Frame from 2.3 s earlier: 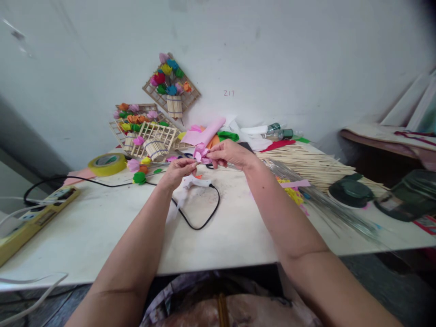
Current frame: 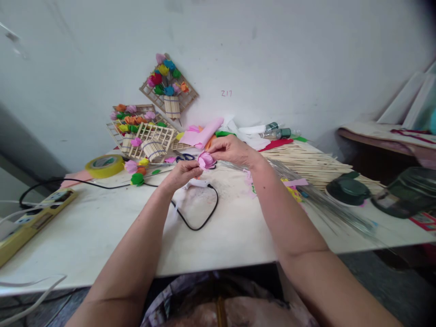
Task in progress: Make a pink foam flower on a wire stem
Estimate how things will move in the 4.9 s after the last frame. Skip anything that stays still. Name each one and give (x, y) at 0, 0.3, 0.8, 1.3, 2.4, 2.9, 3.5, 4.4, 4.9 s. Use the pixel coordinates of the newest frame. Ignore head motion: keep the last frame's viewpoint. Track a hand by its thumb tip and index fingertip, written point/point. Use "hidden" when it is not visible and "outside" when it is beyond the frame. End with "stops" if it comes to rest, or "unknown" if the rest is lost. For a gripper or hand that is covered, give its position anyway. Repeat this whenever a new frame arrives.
pink foam flower on a wire stem: (206, 161) (207, 161) (208, 163) (210, 161) (207, 157) (197, 151) stops
left hand: (204, 171)/(198, 177) (204, 170)/(198, 178) (204, 171)/(197, 178) (205, 170)/(201, 178) (201, 162)/(199, 165) (192, 159)/(193, 163) stops
right hand: (209, 158)/(207, 161) (210, 156)/(211, 159) (211, 160)/(210, 162) (215, 156)/(217, 160) (207, 153)/(205, 152) (208, 143)/(209, 147) (199, 150)/(202, 156) (198, 153)/(200, 159) (199, 154)/(199, 159)

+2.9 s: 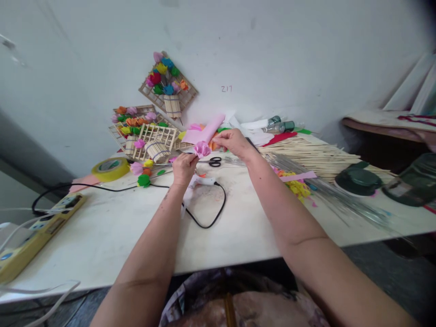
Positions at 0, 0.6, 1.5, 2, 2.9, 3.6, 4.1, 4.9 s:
right hand: (214, 140)/(214, 145) (205, 148)/(208, 153) (204, 151)/(206, 157) (205, 152)/(205, 157) (206, 152)/(206, 158) (205, 147)/(203, 149) (208, 151)/(202, 150) (208, 148)/(203, 149)

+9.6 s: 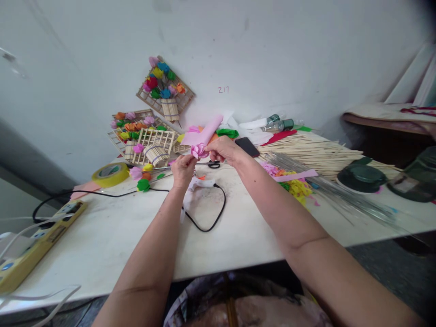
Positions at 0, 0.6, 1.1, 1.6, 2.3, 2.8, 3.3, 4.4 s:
pink foam flower on a wire stem: (198, 152) (201, 152) (203, 157) (202, 157) (202, 157) (203, 156) (203, 157) (205, 160)
left hand: (196, 159)/(196, 160) (196, 160)/(198, 160) (204, 164)/(202, 166) (206, 163)/(202, 170) (204, 163)/(201, 167) (204, 160)/(202, 166) (206, 161)/(204, 165) (204, 164)/(205, 168)

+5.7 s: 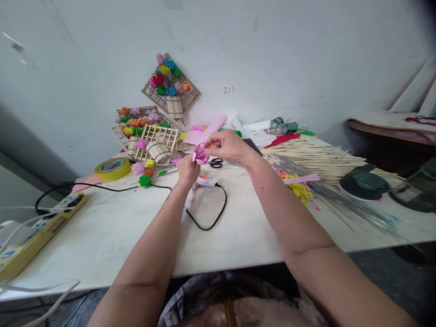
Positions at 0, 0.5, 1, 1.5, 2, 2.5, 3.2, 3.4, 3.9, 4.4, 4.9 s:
pink foam flower on a wire stem: (200, 155) (201, 155) (201, 158) (196, 156) (195, 157) (200, 161) (208, 166) stops
right hand: (204, 151)/(205, 151) (203, 154)/(202, 155) (203, 157)/(204, 159) (199, 152)/(203, 159) (199, 157)/(204, 161) (205, 143)/(213, 150) (211, 158)/(205, 159) stops

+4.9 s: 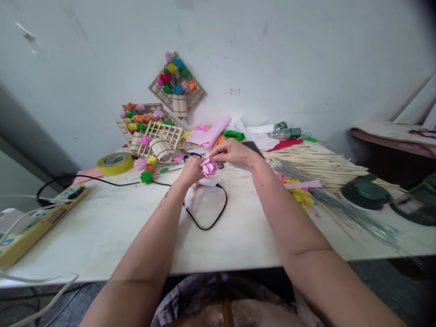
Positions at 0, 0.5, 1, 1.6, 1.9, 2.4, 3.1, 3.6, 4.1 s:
pink foam flower on a wire stem: (210, 167) (192, 150) (186, 149) (192, 151) (196, 152) (204, 155) (186, 138) (192, 136) (192, 130)
right hand: (214, 159)/(208, 160) (209, 158)/(203, 157) (202, 162)/(202, 163) (210, 157)/(208, 157) (209, 158)/(205, 152) (208, 160)/(206, 158) (207, 165)/(207, 168) (205, 172)/(208, 174) (202, 167)/(206, 171)

